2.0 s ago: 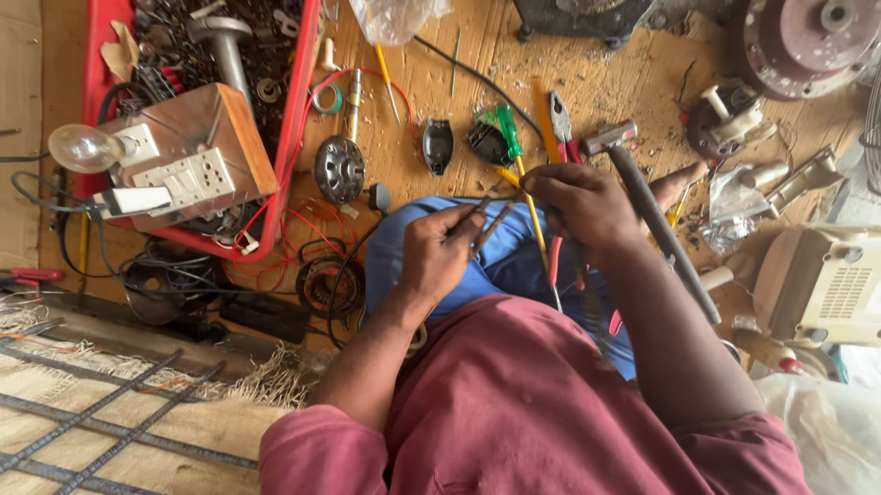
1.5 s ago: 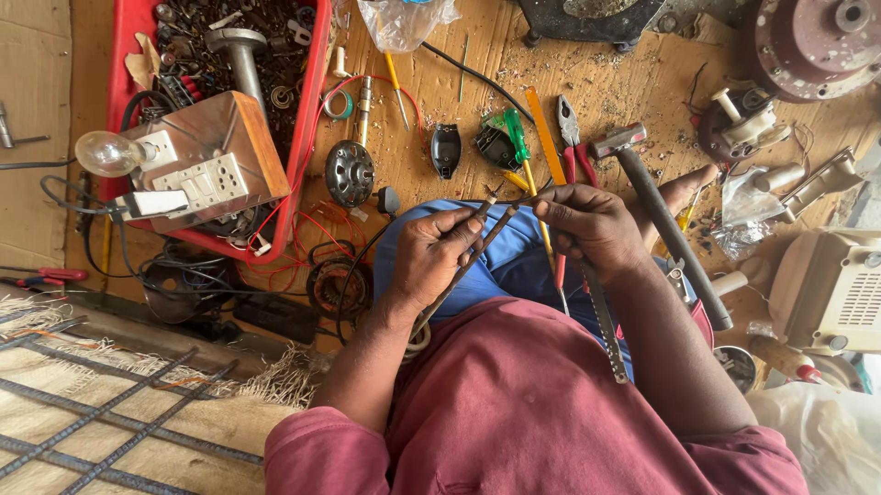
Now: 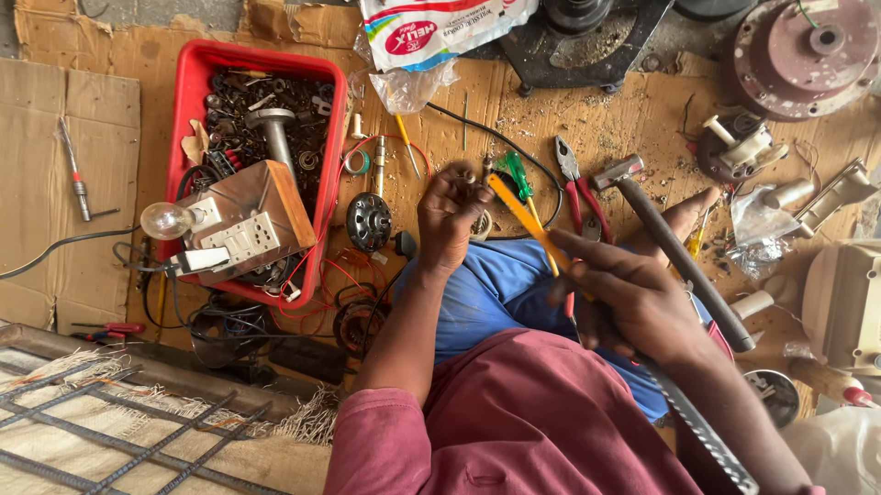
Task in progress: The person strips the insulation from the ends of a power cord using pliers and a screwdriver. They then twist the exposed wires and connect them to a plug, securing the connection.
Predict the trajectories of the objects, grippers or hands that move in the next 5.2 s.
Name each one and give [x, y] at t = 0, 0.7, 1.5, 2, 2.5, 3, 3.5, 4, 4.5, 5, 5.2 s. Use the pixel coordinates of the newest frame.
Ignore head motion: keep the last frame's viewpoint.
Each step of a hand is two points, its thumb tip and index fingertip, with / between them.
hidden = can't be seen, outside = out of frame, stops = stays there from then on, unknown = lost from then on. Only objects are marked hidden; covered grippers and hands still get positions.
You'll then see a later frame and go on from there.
coiled metal immersion heating element: [476, 206] [472, 205] [528, 176] [532, 184] [487, 155] [471, 201] [466, 195] [461, 188] [451, 219] [453, 256] [448, 264]
orange and black hacksaw blade: [619, 330] [555, 304] [557, 282] [554, 273] [599, 309] [556, 296] [518, 289] [624, 273] [625, 266] [625, 267] [618, 269]
left hand: [484, 190]/[477, 169] [472, 177]/[474, 173] [538, 163]/[521, 185] [540, 166]/[525, 187] [520, 140]/[512, 165] [498, 140]/[495, 165] [532, 169]/[520, 178] [459, 150]/[462, 143] [440, 156]/[448, 181] [429, 146]/[453, 167] [429, 143]/[479, 161]
right hand: [584, 271]/[560, 236] [532, 249]/[515, 216] [539, 222]/[527, 193] [537, 228]/[530, 237] [576, 259]/[556, 227] [532, 238]/[519, 211] [506, 258]/[488, 230] [617, 222]/[616, 183] [617, 245]/[614, 204] [614, 233]/[606, 192] [606, 234]/[592, 195]

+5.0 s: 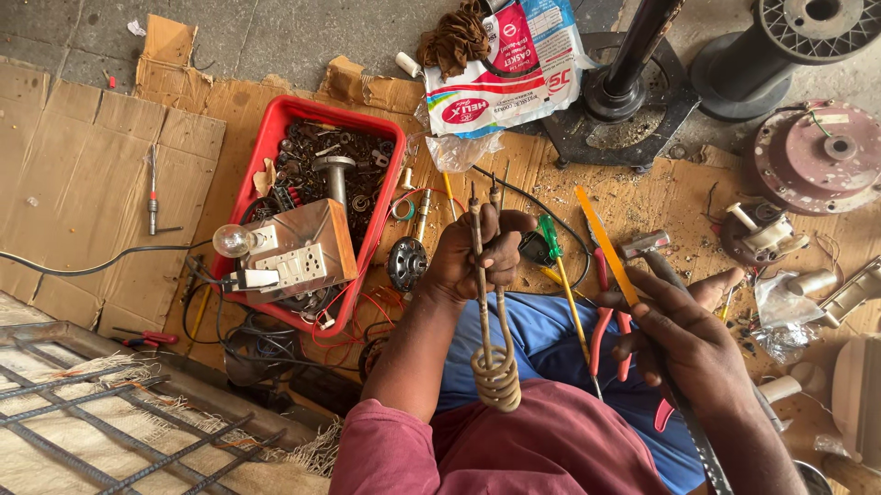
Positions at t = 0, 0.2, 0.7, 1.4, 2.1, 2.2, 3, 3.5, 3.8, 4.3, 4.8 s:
coiled metal immersion heating element: [491, 311] [487, 317] [470, 324] [497, 371] [494, 375] [491, 366] [511, 322] [510, 320] stops
orange and black hacksaw blade: [652, 341] [646, 342] [629, 349] [574, 313] [559, 303] [577, 308] [590, 350] [568, 327] [571, 324] [567, 322] [545, 301]
left hand: [481, 211]/[500, 232] [482, 209]/[525, 229] [475, 227]/[512, 239] [532, 319]/[549, 309] [530, 283]/[553, 310] [542, 328]/[548, 319] [526, 324]/[512, 320] [526, 322]/[513, 324] [526, 324]/[516, 325] [526, 320]/[515, 326] [522, 317]/[513, 323]
right hand: [644, 308]/[637, 269] [636, 307]/[623, 270] [621, 311]/[613, 296] [557, 305]/[548, 287] [565, 321]/[554, 315] [565, 302]/[557, 298] [588, 355]/[578, 335] [572, 345]/[561, 320] [577, 348]/[560, 315] [580, 345]/[568, 320] [561, 329]/[548, 296]

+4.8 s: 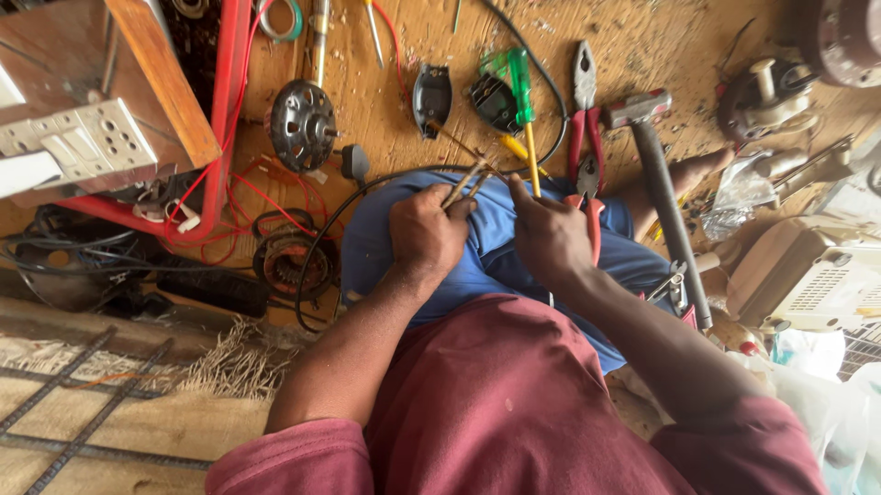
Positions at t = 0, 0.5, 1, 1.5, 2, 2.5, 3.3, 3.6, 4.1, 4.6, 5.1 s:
orange and black hacksaw blade: [504, 179] [503, 179] [537, 220] [525, 211] [513, 193] [584, 256] [547, 213] [494, 179] [552, 226] [531, 216] [490, 172]
right hand: [520, 215]/[508, 172] [533, 217]/[521, 175] [546, 241]/[524, 198] [533, 232]/[517, 195] [528, 228]/[509, 182] [594, 289]/[574, 254] [560, 235]/[542, 192] [528, 231]/[508, 179] [554, 242]/[533, 199] [537, 237]/[522, 195] [513, 215]/[489, 166]

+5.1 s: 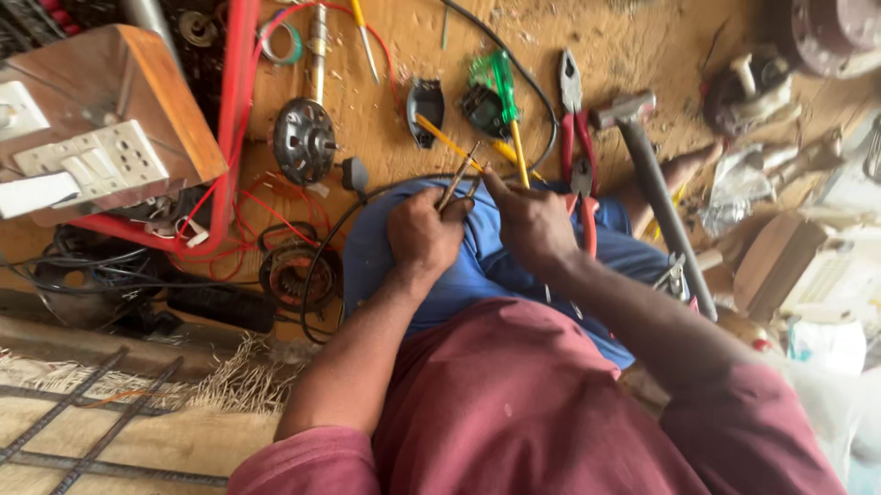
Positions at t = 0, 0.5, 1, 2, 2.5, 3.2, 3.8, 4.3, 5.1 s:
coiled metal immersion heating element: [453, 194] [451, 199] [437, 265] [420, 294] [498, 346] [436, 229] [236, 295] [743, 281] [701, 258]
orange and black hacksaw blade: [489, 176] [701, 311] [621, 301] [656, 221] [677, 172] [674, 142] stops
black power cord with plug: [555, 133] [555, 133] [555, 133] [555, 133] [555, 133] [532, 149] [605, 143] [607, 175] [605, 169]
left hand: [475, 202]/[455, 212] [473, 197]/[458, 208] [461, 199]/[456, 207] [440, 208]/[439, 210] [446, 178]/[453, 185] [329, 189]/[322, 166] [232, 251]/[208, 235] [524, 196]/[539, 179] [596, 229]/[607, 196]
right hand: [514, 216]/[487, 168] [679, 275]/[685, 234] [614, 269]/[601, 233] [658, 229]/[665, 186] [705, 215]/[714, 203] [532, 121]/[530, 104] [645, 68]/[626, 43] [619, 124]/[608, 95] [624, 133]/[606, 111]

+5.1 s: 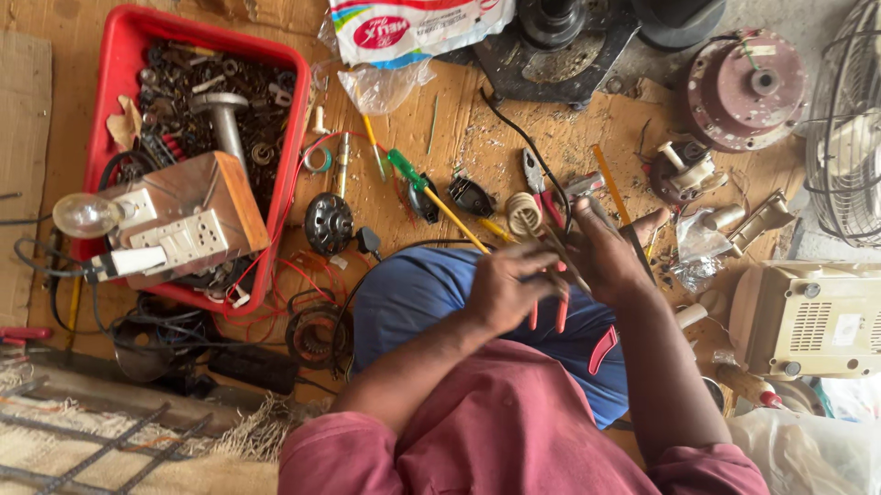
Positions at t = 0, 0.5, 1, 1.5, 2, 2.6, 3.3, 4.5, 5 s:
coiled metal immersion heating element: [551, 245] [571, 257] [653, 198] [632, 203] stops
black power cord with plug: [564, 234] [569, 230] [569, 230] [574, 229] [538, 192] [515, 232] [502, 271] [486, 333] [494, 292]
long screwdriver with green handle and yellow shaft: [449, 213] [449, 213] [455, 219] [472, 196] [463, 292] [475, 268] [482, 258] stops
wooden socket box with light bulb: [182, 220] [182, 220] [182, 220] [182, 220] [182, 220] [182, 220] [182, 220] [199, 255] [182, 258]
left hand: [561, 281]/[565, 252] [471, 228]/[462, 211] [489, 210]/[482, 211] [493, 200]/[494, 192] [469, 299]/[475, 302] [461, 231]/[426, 199] [523, 281]/[541, 273] [232, 266]/[236, 257] [189, 286]/[223, 277]
right hand: [566, 202]/[555, 189] [563, 273]/[563, 264] [622, 223]/[646, 191] [536, 203]/[534, 191] [530, 175]/[526, 148] [498, 259]/[493, 252] [599, 197]/[591, 175] [605, 247]/[613, 209] [623, 214]/[617, 187]

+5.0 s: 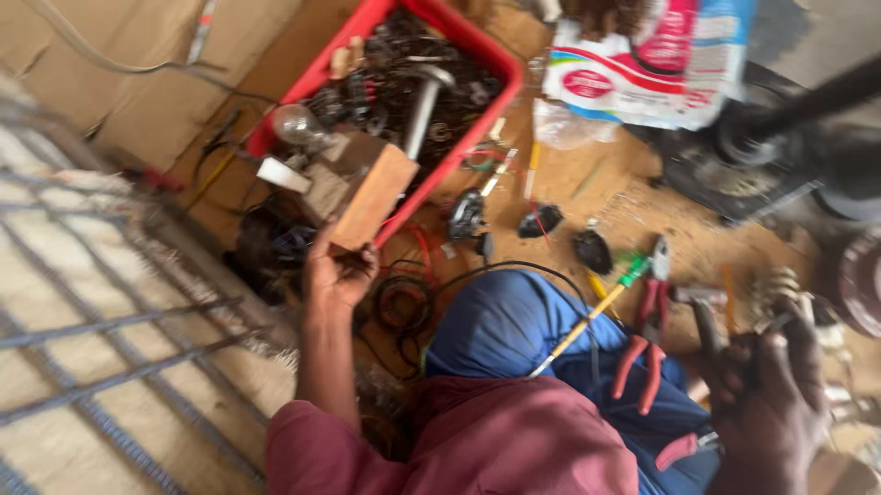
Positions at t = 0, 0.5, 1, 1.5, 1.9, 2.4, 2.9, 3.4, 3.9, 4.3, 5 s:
black power cord with plug: [595, 351] [607, 331] [606, 325] [591, 345] [589, 369] [597, 361] [601, 421] [580, 393] [554, 367] [506, 324] [515, 333]
wooden socket box with light bulb: [351, 186] [197, 156] [130, 177] [145, 170] [182, 170] [254, 136] [248, 176] [230, 194] [250, 179] stops
left hand: [331, 210]/[354, 217] [190, 213]/[222, 209] [126, 226]/[176, 219] [136, 223]/[174, 218] [180, 216]/[207, 218] [269, 147]/[291, 149] [258, 158]/[273, 146] [302, 190]/[295, 169] [616, 322]/[622, 328] [514, 194]/[510, 173] [535, 337]/[546, 336]
right hand: [772, 340]/[774, 314] [786, 361]/[778, 345] [775, 352]/[767, 340] [677, 461]/[651, 430] [691, 463]/[673, 428] [813, 406]/[800, 382] outside [800, 490]/[791, 469] [683, 465]/[735, 444] [597, 461]/[693, 432] [621, 449]/[713, 432]

